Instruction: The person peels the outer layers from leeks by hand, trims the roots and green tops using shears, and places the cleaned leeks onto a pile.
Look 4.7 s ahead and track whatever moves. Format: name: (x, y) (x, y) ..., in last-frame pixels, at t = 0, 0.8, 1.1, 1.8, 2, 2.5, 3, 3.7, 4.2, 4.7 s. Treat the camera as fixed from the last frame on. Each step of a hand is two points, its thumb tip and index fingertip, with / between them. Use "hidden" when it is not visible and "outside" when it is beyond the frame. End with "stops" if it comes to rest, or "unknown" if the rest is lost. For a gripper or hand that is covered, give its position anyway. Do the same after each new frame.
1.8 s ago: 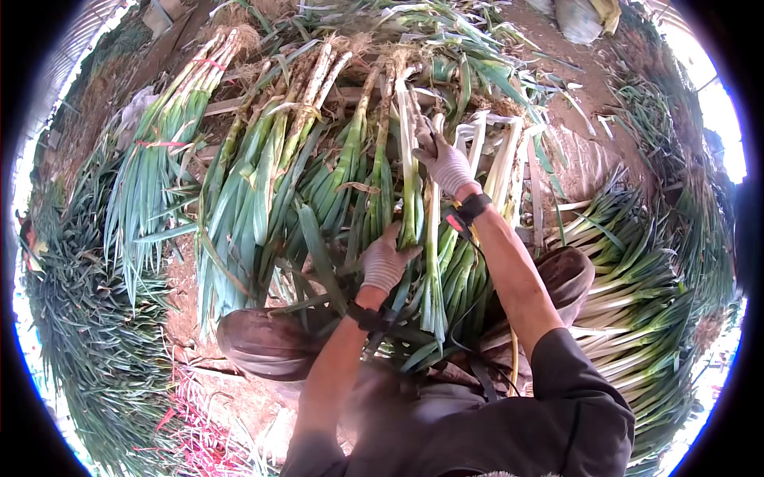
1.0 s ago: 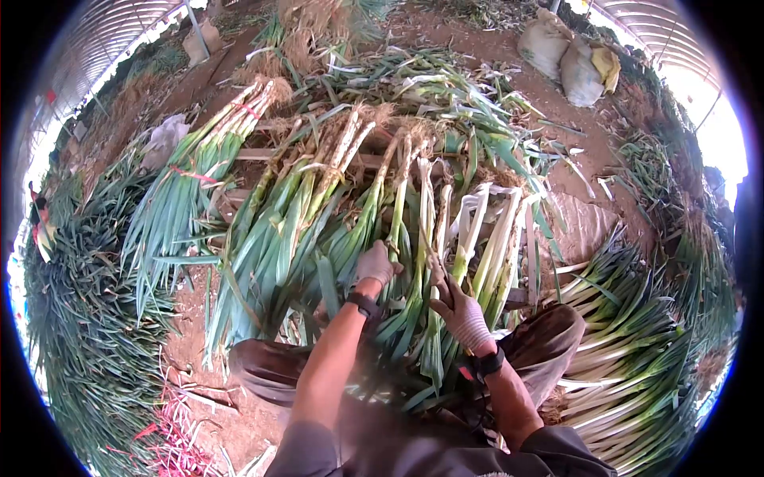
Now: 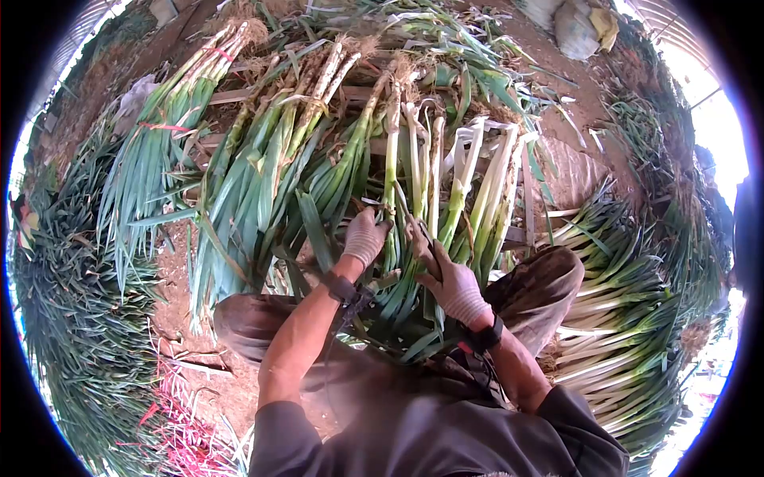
worn handheld peeling tool with hose: (419, 244) (413, 142) (413, 129) (409, 218) (413, 219) (423, 226) (411, 269) (400, 240) (397, 218) (393, 189)
long leek with bushy roots: (389, 191) (392, 189) (394, 186) (413, 189) stops
thick leek: (352, 149) (352, 149) (352, 149) (355, 149) (356, 142) (380, 184) (372, 176) stops
left hand: (389, 223)/(377, 216) (389, 223)/(381, 216) (390, 224)/(382, 216) (353, 190)/(336, 170) (340, 186)/(328, 166) (374, 227)/(354, 217) (373, 230)/(353, 218) (372, 224)/(354, 207) (370, 222)/(361, 212) (381, 232)/(362, 215)
right hand: (419, 276)/(438, 242) (404, 165)/(423, 150) (404, 149)/(420, 133) (412, 255)/(425, 223) (413, 250)/(427, 222) (423, 263)/(435, 226) (410, 304)/(430, 265) (394, 268)/(420, 234) (391, 247)/(416, 216) (387, 213)/(411, 191)

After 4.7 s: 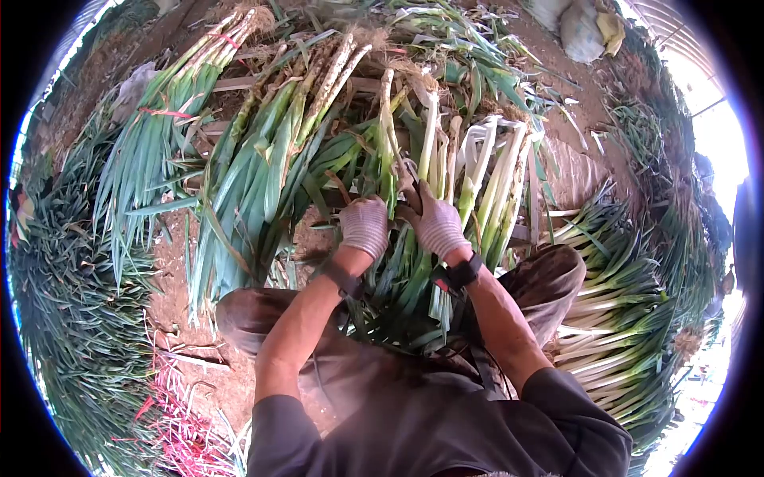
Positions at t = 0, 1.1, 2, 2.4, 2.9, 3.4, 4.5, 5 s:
worn handheld peeling tool with hose: (406, 182) (416, 194) (421, 227) (453, 218) (446, 251) (422, 267) (401, 182) (394, 141)
thick leek: (387, 167) (388, 166) (402, 193) stops
leek with short bare root end: hidden hidden (363, 143) (367, 96) (381, 186) (381, 190) (382, 186) (381, 182)
left hand: (391, 226)/(372, 208) (394, 221)/(372, 206) (348, 168)/(341, 149) (365, 122)/(343, 108) (389, 247)/(365, 220) (383, 239)/(369, 222) stops
right hand: (400, 207)/(423, 186) (415, 223)/(430, 197) (419, 261)/(431, 226) (448, 249)/(461, 215) (439, 286)/(455, 249) (420, 303)/(439, 265) (393, 202)/(414, 188) (385, 158)/(407, 152)

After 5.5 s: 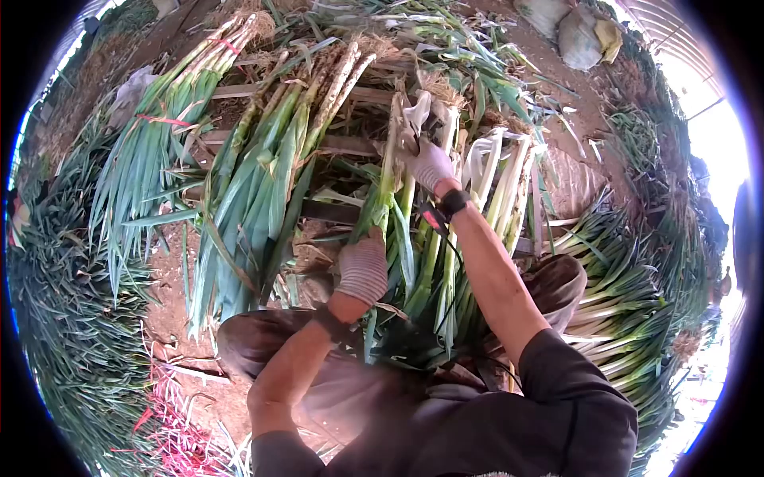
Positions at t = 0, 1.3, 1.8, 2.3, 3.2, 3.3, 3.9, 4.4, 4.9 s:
worn handheld peeling tool with hose: (407, 134) (425, 277) (428, 247) (439, 156) (495, 241) (492, 268) (518, 254) (512, 244) (504, 278)
thick leek: (408, 208) (408, 208) (408, 208) (408, 208) (408, 208) (408, 208) (408, 208) (408, 190) hidden
leek with short bare root end: (384, 197) (379, 196) (380, 189) (379, 202) (368, 171) (365, 171) (406, 185) (400, 181) hidden
left hand: (379, 252)/(370, 235) (369, 243)/(370, 224) (372, 259)/(369, 217) (371, 256)/(367, 216) (361, 194)/(354, 178) (358, 186)/(351, 170) (403, 213)/(394, 192) (408, 213)/(389, 191) (429, 225)/(412, 205)
right hand: (396, 152)/(416, 152) (418, 301)/(434, 271) (421, 273)/(435, 241) (424, 173)/(438, 170) (479, 272)/(488, 247) (477, 296)/(485, 262) (502, 279)/(512, 256) (495, 269)/(506, 247) (490, 305)/(499, 275)

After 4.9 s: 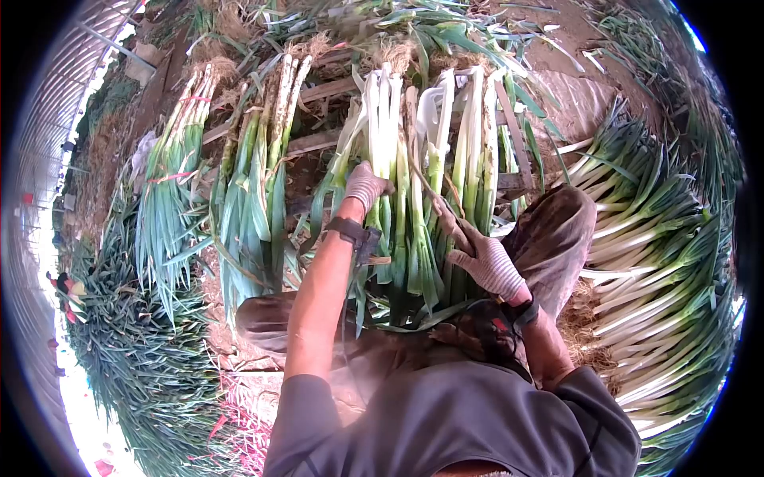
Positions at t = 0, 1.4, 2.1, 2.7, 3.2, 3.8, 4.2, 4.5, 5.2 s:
worn handheld peeling tool with hose: (448, 223) (442, 218) hidden hidden (471, 222) stops
bunch of peeled leeks: (382, 179) (366, 190) (363, 178) (242, 57) (236, 22) (480, 189) (566, 200) (567, 210) (542, 247)
handful of leek skins and leaves: hidden hidden hidden hidden (205, 184) (325, 146) (258, 127) (403, 124) (424, 196)
left hand: (392, 190)/(375, 176) (375, 189)/(365, 178) (382, 198)/(367, 183) (327, 160)/(296, 117) (161, 125)/(124, 77) (284, 98)/(285, 95) (274, 117)/(267, 102) (442, 145)/(410, 92) (403, 155)/(433, 140)
right hand: (450, 255)/(460, 221) (441, 252)/(450, 219) (377, 189)/(389, 170) (265, 64)/(281, 17) (350, 35)/outside (488, 239)/(493, 192) (558, 246)/(558, 224) (555, 250)/(555, 230) (531, 288)/(525, 249)

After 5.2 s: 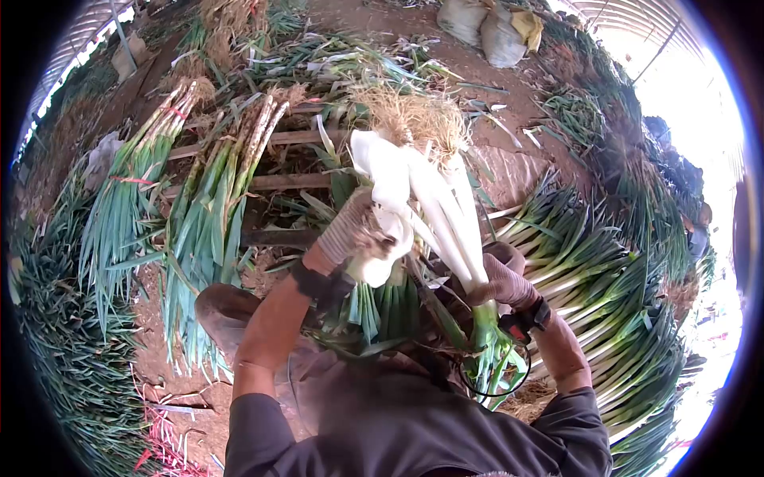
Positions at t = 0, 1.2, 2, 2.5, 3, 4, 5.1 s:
bunch of peeled leeks: (474, 272) (511, 244) (467, 250) (405, 179) (383, 239) (393, 241) (386, 248)
handful of leek skins and leaves: (382, 227) (368, 17) hidden hidden hidden hidden hidden
left hand: (371, 193)/(395, 184) (410, 85)/(409, 61) (326, 95)/(306, 53) (386, 260)/(389, 228) (410, 313)/(407, 306) (423, 272)/(425, 275) (397, 215)/(385, 196)
right hand: (466, 302)/(460, 276) (504, 273)/(505, 257) (480, 277)/(473, 251) (417, 173)/(389, 157) (373, 279)/(380, 280) (401, 307)/(404, 285) (394, 314)/(412, 276)

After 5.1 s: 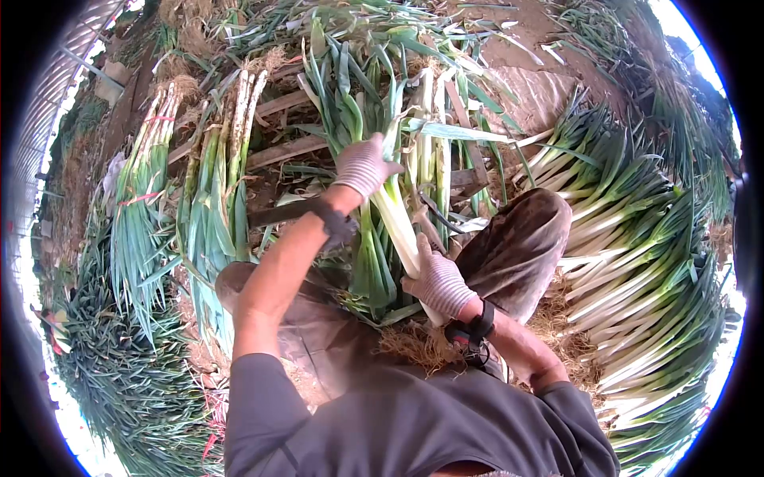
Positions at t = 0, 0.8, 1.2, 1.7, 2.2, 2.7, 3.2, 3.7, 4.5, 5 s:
bunch of peeled leeks: (390, 209) (383, 195) (383, 196) (420, 189) (422, 171) (433, 185) (441, 194) (445, 211) (439, 196) (698, 209)
left hand: (398, 168)/(380, 149) (513, 239)/(508, 229) (371, 150)/(344, 139) (377, 159)/(440, 150) (447, 158)/(429, 155) (405, 143)/(392, 146) (382, 118)/(375, 129) (415, 134)/(411, 120) (359, 163)/(389, 170) (574, 122)/(590, 125)
right hand: (408, 283)/(426, 236) (405, 286)/(416, 250) (408, 277)/(417, 238) (442, 263)/(417, 233) (439, 297)/(455, 250) (454, 305)/(462, 274) (457, 307)/(465, 276) (459, 305)/(461, 276) (466, 300)/(473, 278) (677, 309)/(679, 305)

